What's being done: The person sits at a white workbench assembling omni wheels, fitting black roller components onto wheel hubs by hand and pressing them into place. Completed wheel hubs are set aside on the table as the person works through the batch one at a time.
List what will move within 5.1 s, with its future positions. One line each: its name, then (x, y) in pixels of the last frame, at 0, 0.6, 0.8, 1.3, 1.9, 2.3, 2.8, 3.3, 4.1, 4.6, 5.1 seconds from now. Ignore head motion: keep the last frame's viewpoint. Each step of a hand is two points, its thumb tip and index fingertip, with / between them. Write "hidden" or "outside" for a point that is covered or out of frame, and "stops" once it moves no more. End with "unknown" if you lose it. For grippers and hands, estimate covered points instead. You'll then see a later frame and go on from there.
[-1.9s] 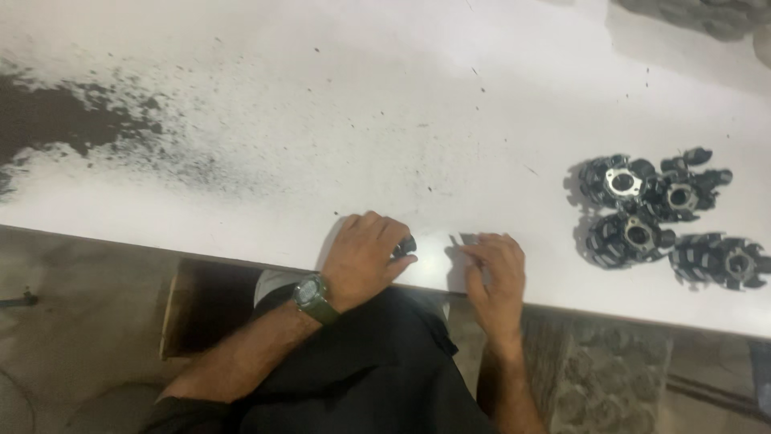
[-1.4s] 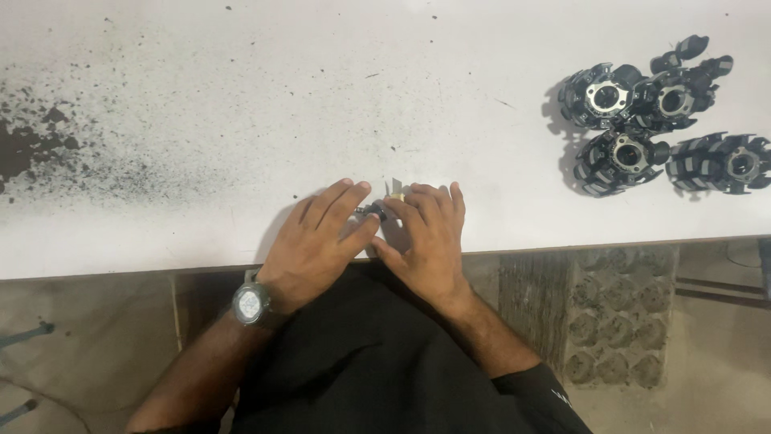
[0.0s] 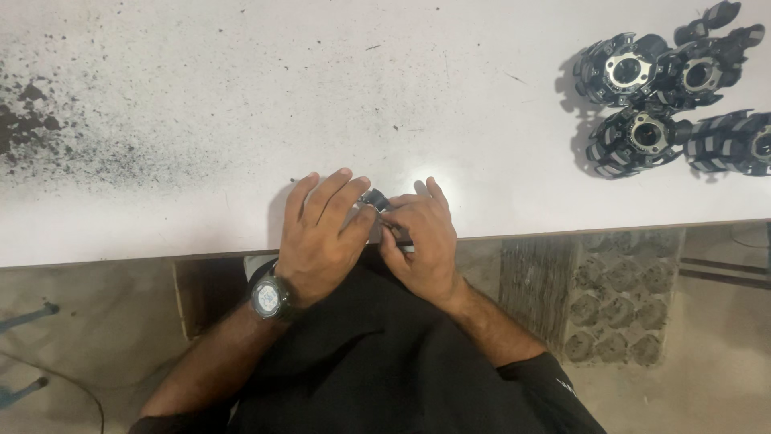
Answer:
small knife with taped handle: (395, 231) (390, 234) (390, 234) (388, 234) (386, 233) (385, 235) (394, 248) (393, 237) (392, 183) (380, 192) (380, 191)
small black roller component: (375, 201) (372, 202) (373, 202) (373, 202) (370, 203) (370, 204) (371, 204) (375, 204) (372, 202) (369, 213) (359, 213)
left hand: (369, 219)/(368, 208) (357, 224)/(357, 221) (361, 224)/(365, 217) (364, 220)/(364, 216) (355, 224)/(353, 220) (359, 213)/(356, 212) (358, 223)/(359, 213) (362, 221)/(362, 211) (352, 213)/(351, 203) (357, 216)/(356, 207) (337, 218)/(333, 213)
right hand: (386, 226)/(389, 216) (380, 230)/(383, 217) (378, 227)/(382, 218) (378, 229)/(382, 219) (376, 230)/(381, 219) (376, 230)/(379, 220) (382, 237)/(386, 234) (386, 228)/(384, 224) (372, 222)/(381, 190) (365, 233)/(368, 200) (362, 232)/(369, 204)

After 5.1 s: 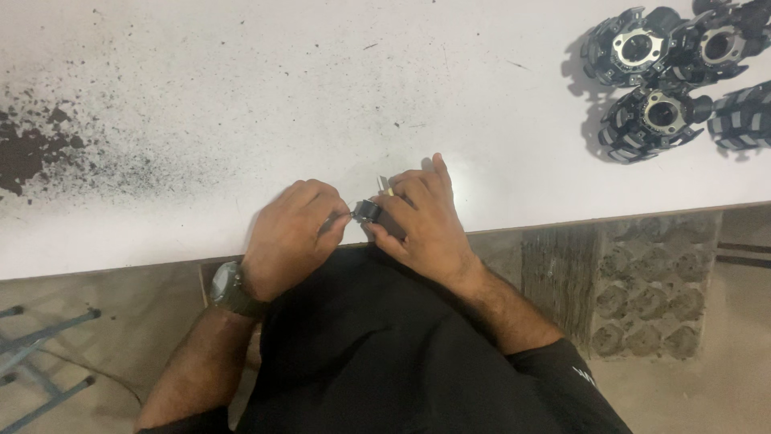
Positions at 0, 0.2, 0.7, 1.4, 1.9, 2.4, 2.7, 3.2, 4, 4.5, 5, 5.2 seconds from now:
small knife with taped handle: (387, 188) (392, 188) (407, 237) (442, 200) (476, 173) (473, 169) (469, 171) (462, 180) (390, 188) (399, 187) (415, 204) (399, 241)
small black roller component: (366, 211) (370, 210) (378, 208) (421, 172) (568, 69) stops
small black roller component: hidden hidden hidden hidden hidden hidden hidden (296, 160) (366, 203) (377, 206) (373, 210) (372, 213)
left hand: (345, 217)/(340, 213) (350, 217)/(343, 213) (365, 219)/(354, 216) (335, 199)/(333, 191) (284, 263)/(284, 248) outside (222, 48)/outside (284, 135)/(256, 95) (358, 221)/(356, 220) (366, 238)/(373, 219) (366, 226)/(359, 219) (362, 227)/(356, 220)
right hand: (371, 230)/(376, 202) (378, 227)/(380, 199) (393, 228)/(395, 218) (433, 193)/(435, 184) (474, 182)/(491, 162) (471, 178)/(486, 158) (466, 177)/(482, 157) (458, 189)/(471, 169) (380, 213)/(383, 201) (384, 223)/(395, 201) (404, 223)/(400, 210) (396, 242)/(404, 230)

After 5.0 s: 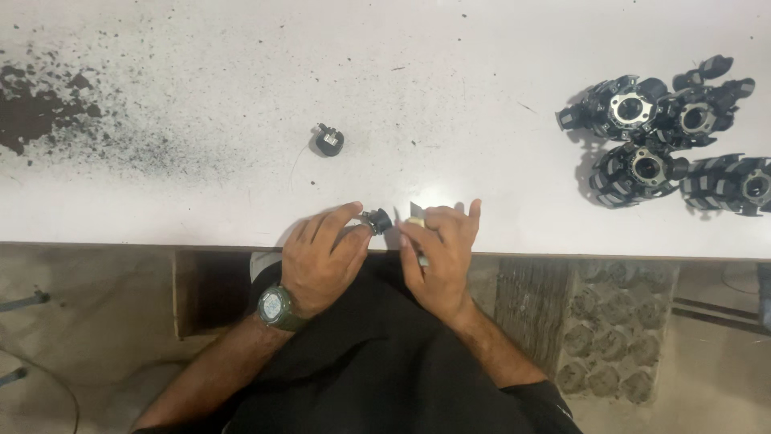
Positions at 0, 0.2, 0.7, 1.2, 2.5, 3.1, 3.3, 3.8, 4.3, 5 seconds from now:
small knife with taped handle: (417, 221) (398, 254) (396, 256) (394, 258) (416, 201) (395, 206) (392, 206) (390, 206) (399, 258) (404, 254)
left hand: (367, 236)/(362, 228) (363, 236)/(360, 228) (364, 239)/(364, 232) (366, 235)/(365, 227) (359, 232)/(378, 186) (353, 231)/(356, 218) (348, 238)/(353, 227) (350, 226)/(351, 217) (371, 233)/(365, 228) (378, 235)/(373, 227)
right hand: (403, 237)/(402, 224) (394, 255)/(405, 244) (386, 246)/(392, 238) (386, 250)/(389, 243) (401, 234)/(402, 213) (375, 239)/(382, 216) (369, 241)/(379, 217) (373, 245)/(377, 219) (388, 249)/(398, 241) (395, 243)/(397, 236)

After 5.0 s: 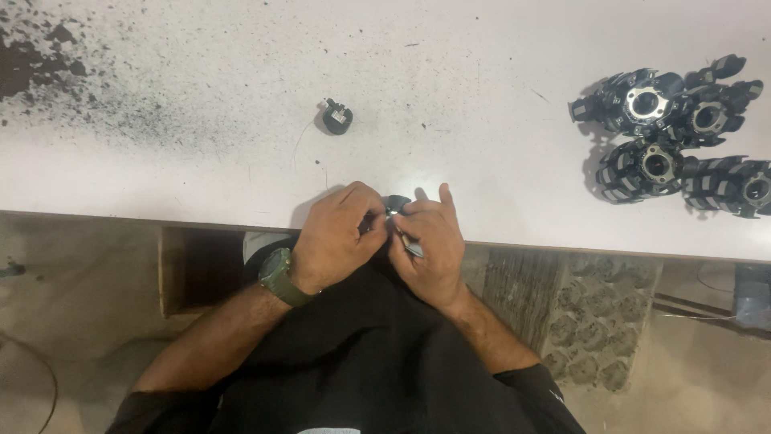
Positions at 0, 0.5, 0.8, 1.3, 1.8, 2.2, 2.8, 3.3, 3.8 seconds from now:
small knife with taped handle: (406, 240) (443, 191) (404, 183) (399, 185) (423, 207) (401, 235) (399, 239) (393, 240) (393, 246)
small black roller component: (395, 206) (498, 155) (506, 160) stops
small black roller component: (337, 117) (339, 118) (369, 205) (381, 207) stops
left hand: (380, 220)/(377, 211) (345, 137)/(347, 107) (368, 220)/(369, 199) (376, 229)/(382, 219) (371, 235)/(359, 212) (369, 219)/(368, 210) (363, 217)/(361, 215) (368, 217)/(364, 213) (366, 219)/(365, 210)
right hand: (396, 228)/(400, 222) (441, 208)/(436, 197) (391, 230)/(390, 197) (386, 226)/(390, 195) (412, 220)/(412, 209) (391, 228)/(397, 219) (387, 229)/(393, 223) (383, 231)/(389, 225) (384, 237)/(389, 233)

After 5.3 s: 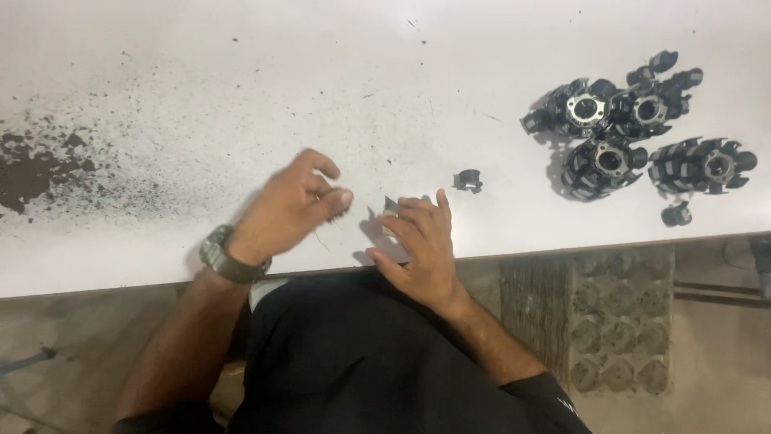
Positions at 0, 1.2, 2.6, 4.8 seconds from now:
small knife with taped handle: (390, 211) (381, 228) (395, 274) (536, 233)
small black roller component: (339, 203) (364, 251) (378, 246) hidden
small black roller component: (677, 215) (677, 215) (677, 215) (500, 238)
left hand: (345, 199)/(334, 185) (340, 263)/(343, 248) (367, 257)/(356, 254) (256, 236)/(226, 213)
right hand: (375, 253)/(383, 223) (364, 265)/(374, 239) (385, 268)/(386, 257) (466, 244)/(502, 219)

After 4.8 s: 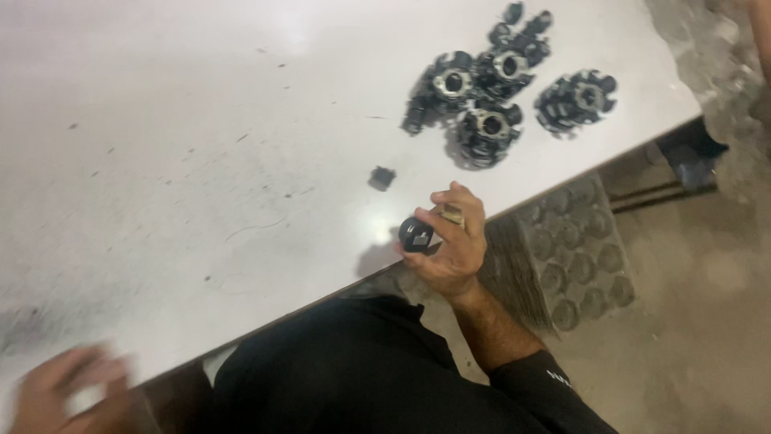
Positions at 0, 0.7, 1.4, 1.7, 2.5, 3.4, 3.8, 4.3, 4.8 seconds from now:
small knife with taped handle: (452, 215) (364, 223) (387, 213) (384, 184) (362, 218) (322, 260) (327, 256) (345, 232) (295, 252)
small black roller component: (382, 178) (382, 178) (383, 175) (395, 106) stops
small black roller component: (416, 234) outside outside outside outside hidden hidden hidden hidden
small black roller component: hidden outside outside outside outside hidden hidden (238, 255) (295, 275)
small black roller component: hidden hidden hidden outside outside (127, 228) (237, 218) stops
left hand: (177, 318)/(135, 308) outside unknown
right hand: (393, 248)/(417, 212) (375, 238)/(356, 234) (397, 215)/(382, 206) (387, 184)/(375, 173) (360, 217)/(350, 214) (326, 264)/(315, 261) (328, 259)/(316, 255) (350, 242)/(350, 219) (306, 296)/(294, 265)

